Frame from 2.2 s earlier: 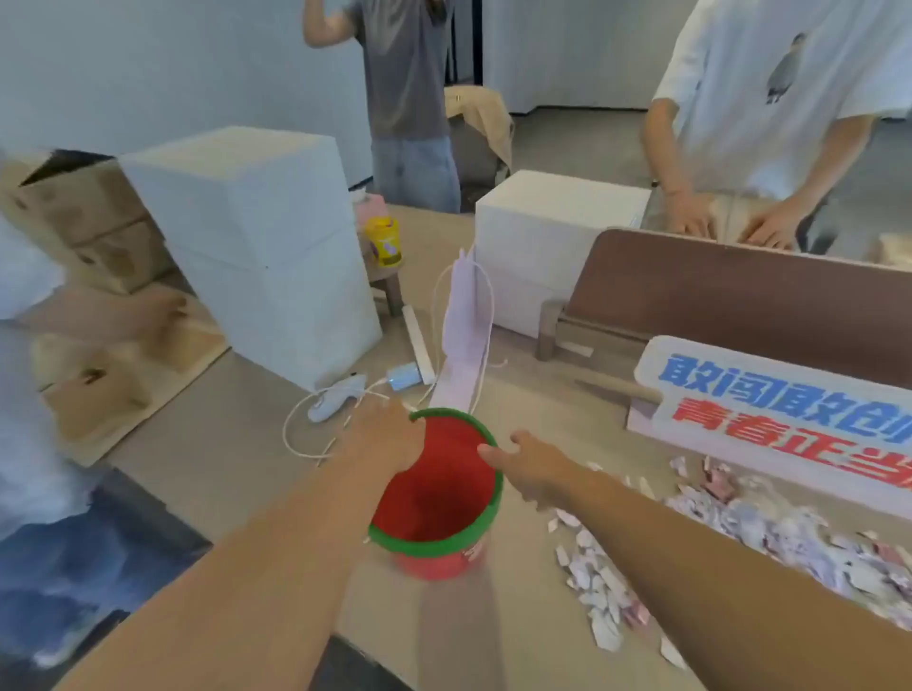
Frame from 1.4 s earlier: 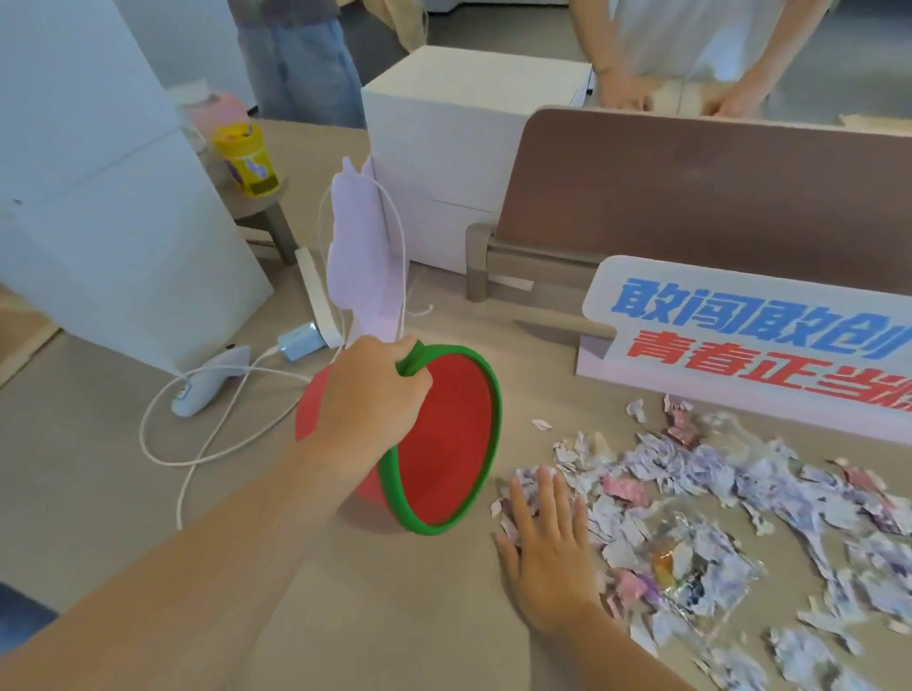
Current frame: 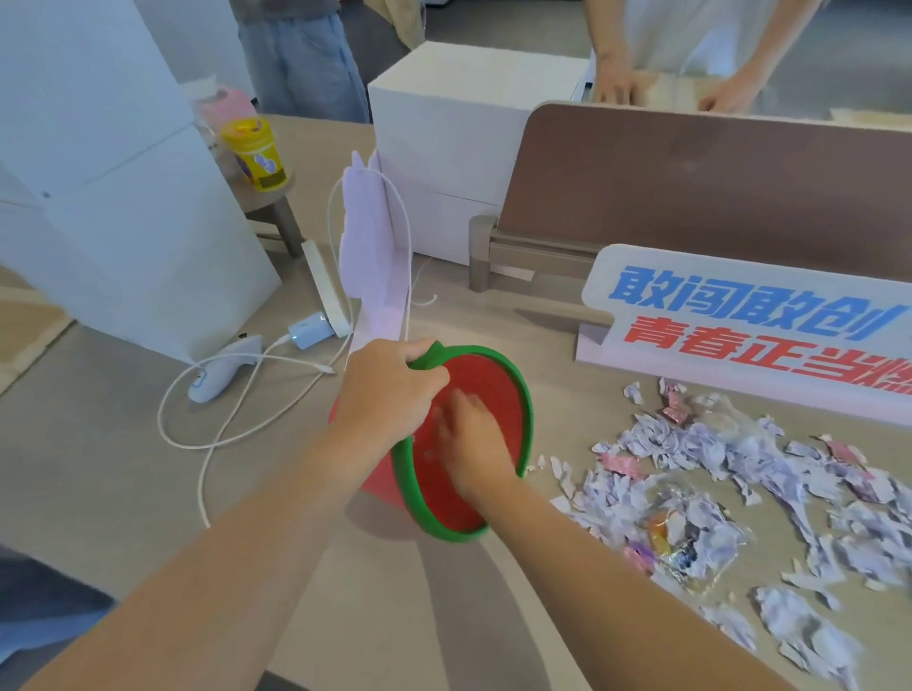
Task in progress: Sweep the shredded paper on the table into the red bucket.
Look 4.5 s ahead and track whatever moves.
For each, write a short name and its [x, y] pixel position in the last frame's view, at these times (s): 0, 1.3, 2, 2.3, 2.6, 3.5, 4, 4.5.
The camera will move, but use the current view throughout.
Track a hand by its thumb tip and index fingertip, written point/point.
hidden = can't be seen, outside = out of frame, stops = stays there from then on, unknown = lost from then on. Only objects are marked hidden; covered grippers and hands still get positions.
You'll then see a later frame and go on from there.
red bucket with green rim: [442, 442] [407, 439] [377, 463] [407, 466] [439, 462] [482, 465] [471, 457] [475, 459]
left hand: [441, 368]/[442, 331] [383, 366]/[403, 337] [360, 388]/[373, 353] [400, 390]/[420, 369] [440, 385]/[463, 365] [479, 392]/[504, 377] [477, 385]/[498, 369] [478, 386]/[504, 368]
right hand: [433, 406]/[432, 419] [543, 487]/[534, 492] [369, 476]/[372, 475] [529, 484]/[536, 469] [551, 517]/[554, 521] [469, 454]/[459, 462] [596, 464]/[584, 473] [558, 510]/[552, 504]

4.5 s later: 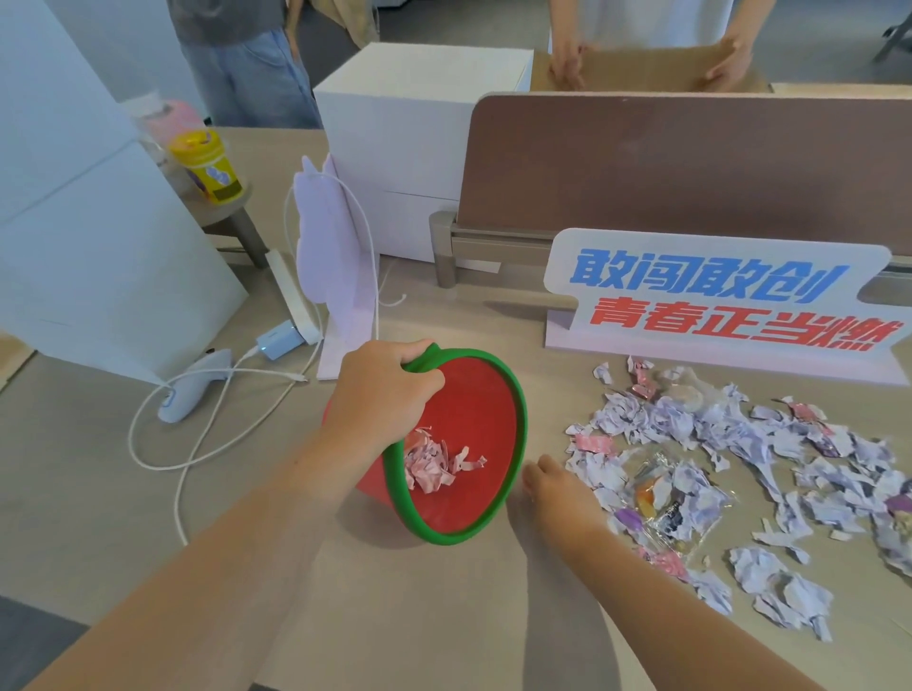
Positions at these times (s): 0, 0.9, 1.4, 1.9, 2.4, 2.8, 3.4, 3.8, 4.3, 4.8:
red bucket with green rim: [439, 446] [448, 456] [465, 443] [483, 412] [481, 405] [478, 407] [479, 413] [477, 421] [464, 429] [471, 438]
shredded white paper scraps: [712, 456] [712, 456] [712, 456] [722, 444] [712, 445] [716, 450] [729, 454] [751, 456] stops
clear printed snack wrapper: [667, 502] [667, 502] [667, 502] [667, 502] [667, 502] [667, 502] [667, 502] [667, 502] [552, 457] [587, 547]
left hand: [437, 374]/[460, 355] [466, 384]/[480, 356] [472, 376]/[476, 364] [480, 339]/[489, 311] [479, 330]/[484, 304] [478, 331]/[481, 305] [480, 342]/[495, 322] [484, 351]/[497, 335] [457, 363]/[460, 351] [475, 365]/[482, 357]
right hand: [534, 491]/[529, 486] [512, 448]/[510, 427] [547, 477]/[582, 438] [561, 399]/[590, 359] [595, 384]/[612, 365] [581, 395]/[578, 383] [570, 456]/[574, 456] [580, 383]/[592, 417] [424, 424]/[426, 426] [463, 442]/[426, 412]

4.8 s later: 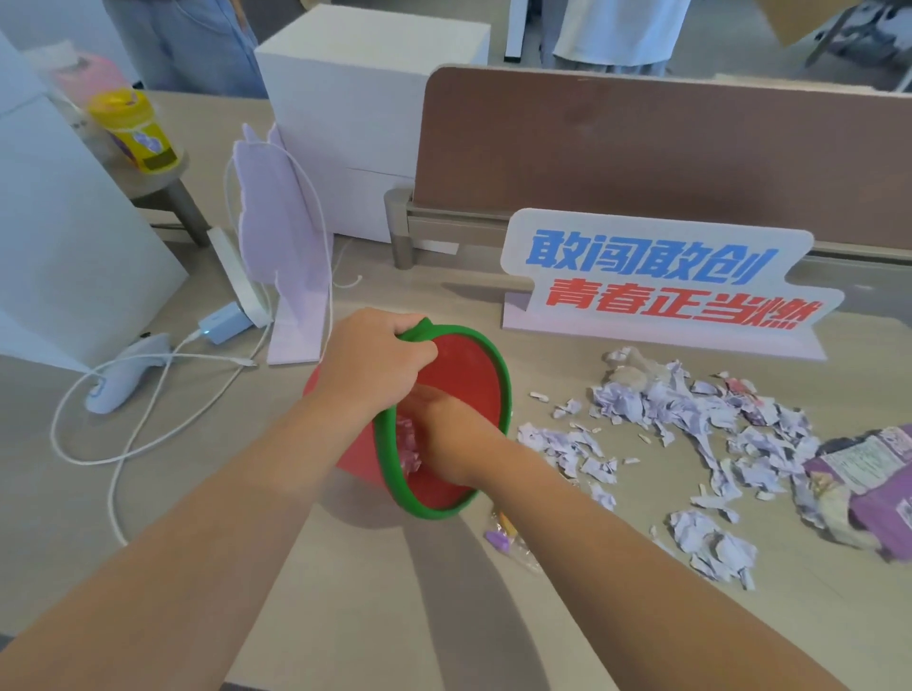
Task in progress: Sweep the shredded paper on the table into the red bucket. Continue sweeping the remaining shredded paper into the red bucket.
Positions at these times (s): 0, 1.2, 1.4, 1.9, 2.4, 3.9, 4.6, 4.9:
red bucket with green rim: [428, 420] [447, 461] [433, 467] [401, 467] [388, 452] [387, 436] [381, 415] [384, 426]
left hand: [432, 347]/[438, 338] [473, 388]/[490, 371] [453, 391]/[467, 372] [399, 386]/[404, 371] [383, 372]/[387, 362] [389, 358]/[405, 345] [385, 340]/[389, 308] [392, 348]/[394, 313]
right hand: [420, 426]/[383, 396] [587, 520]/[598, 519] [609, 492]/[612, 496] [375, 477]/[388, 448] [505, 472]/[549, 422] [372, 411]/[361, 415] [480, 436]/[475, 414] [516, 496]/[510, 468]

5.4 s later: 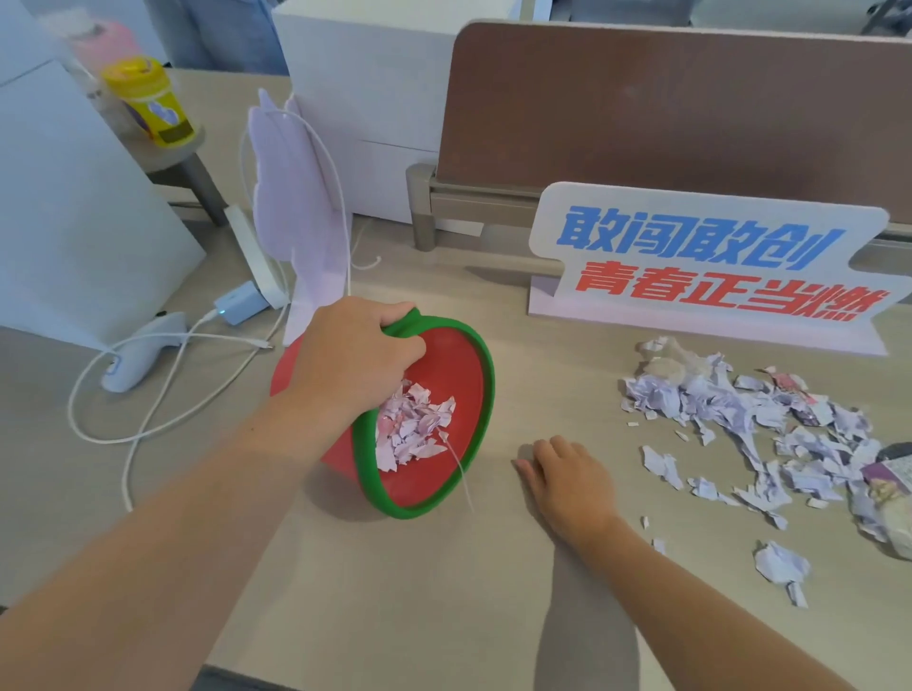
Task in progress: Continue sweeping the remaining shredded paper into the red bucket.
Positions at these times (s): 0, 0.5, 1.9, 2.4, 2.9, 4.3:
red bucket with green rim: [406, 416] [410, 429] [453, 439] [441, 429] [452, 442] [554, 489]
crumpled translucent plastic wrap: [670, 362] [670, 362] [670, 362] [670, 362] [670, 362] [646, 414]
left hand: [414, 334]/[419, 297] [428, 348]/[435, 308] [474, 354]/[480, 314] [453, 344]/[466, 329] [483, 364]/[492, 353] [543, 399]/[541, 387]
right hand: [519, 461]/[541, 473] [452, 378]/[467, 418] [584, 485]/[575, 489] [574, 474]/[561, 471] [475, 415]/[487, 437] [628, 450]/[627, 419]

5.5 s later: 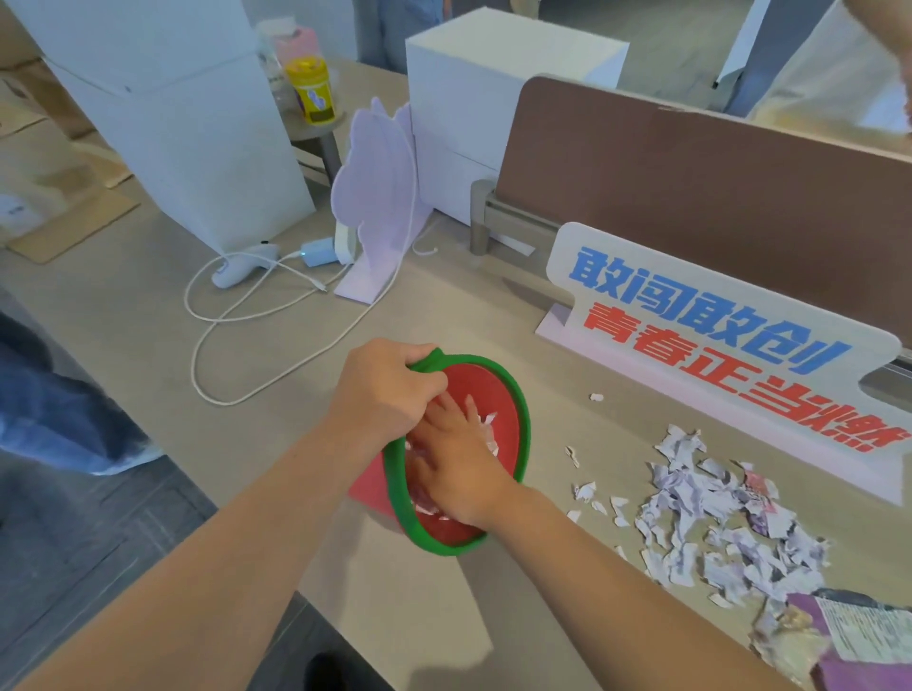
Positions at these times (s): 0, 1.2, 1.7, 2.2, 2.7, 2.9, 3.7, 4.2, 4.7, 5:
red bucket with green rim: [443, 453] [440, 408] [435, 419] [434, 426] [425, 426] [424, 429] [428, 431] [434, 443] [523, 458] [573, 453]
crumpled translucent plastic wrap: hidden [447, 397] [444, 412] [439, 426] [433, 424] [429, 422] [438, 423] [452, 432] [542, 440] [603, 445]
left hand: [437, 373]/[441, 346] [447, 340]/[454, 316] [454, 352]/[469, 338] [463, 358]/[476, 338] [447, 358]/[463, 333] [447, 361]/[463, 332] [460, 366]/[473, 337] [475, 380]/[489, 349] [557, 395]/[567, 387] [610, 389]/[609, 390]
right hand: [411, 449]/[392, 421] [581, 398]/[583, 390] [608, 500]/[614, 476] [559, 498]/[617, 482] [562, 491]/[560, 486] [570, 457]/[570, 459] [574, 472]/[588, 474] [594, 500]/[583, 498] [528, 488]/[517, 462] [608, 464]/[611, 463]

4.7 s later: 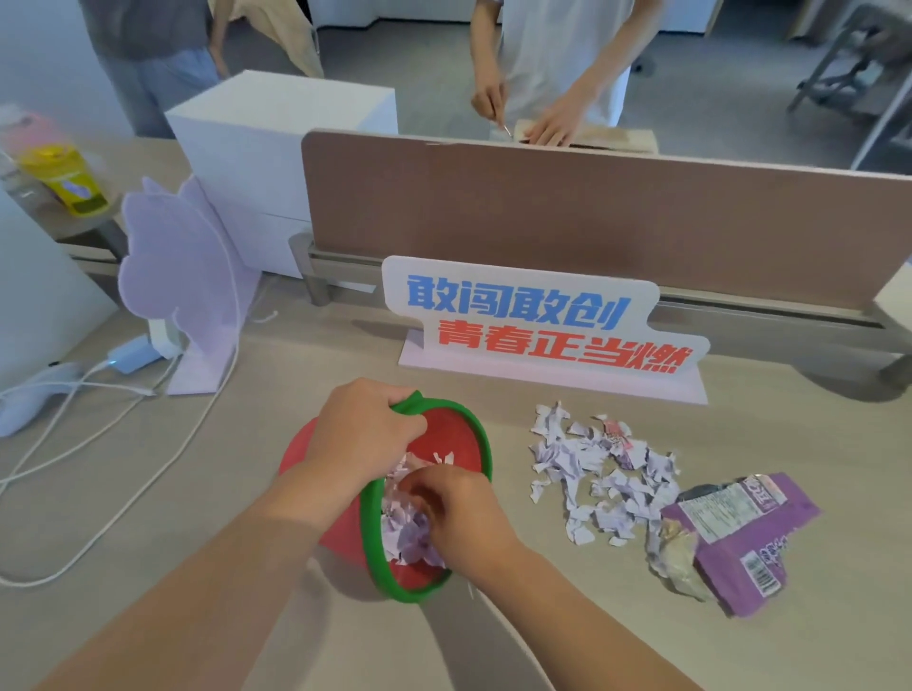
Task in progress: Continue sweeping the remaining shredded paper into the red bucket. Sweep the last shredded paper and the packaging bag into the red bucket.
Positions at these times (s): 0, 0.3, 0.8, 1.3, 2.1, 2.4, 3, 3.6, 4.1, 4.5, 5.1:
red bucket with green rim: [406, 496] [449, 471] [451, 446] [453, 453] [458, 453] [441, 459] [463, 460] [485, 434] [463, 447] [441, 458] [441, 450]
shredded white paper scraps: [601, 473] [601, 473] [608, 468] [619, 474] [629, 472] [629, 472] [629, 472] [619, 436] [587, 445] [463, 459] [463, 435]
crumpled translucent plastic wrap: [411, 475] [459, 459] [454, 437] [456, 441] hidden hidden [457, 436] [465, 411] [440, 425] [429, 422] [414, 418]
left hand: [418, 422]/[426, 411] [462, 399]/[461, 401] [441, 374]/[437, 379] [439, 385]/[447, 363] [405, 404]/[409, 372] [384, 419]/[398, 395] [460, 394]/[475, 387] [456, 374]/[462, 369] [427, 386]/[435, 379] [407, 395]/[415, 384] [419, 387]/[408, 387]
right hand: [424, 520]/[407, 500] [488, 466]/[489, 464] [517, 431]/[528, 418] [535, 464]/[534, 464] [404, 429]/[411, 447] [378, 416]/[369, 410] [601, 477]/[641, 438] [542, 426]/[571, 399] [556, 448]/[544, 427] [409, 452]/[416, 445] [563, 397]/[557, 400]

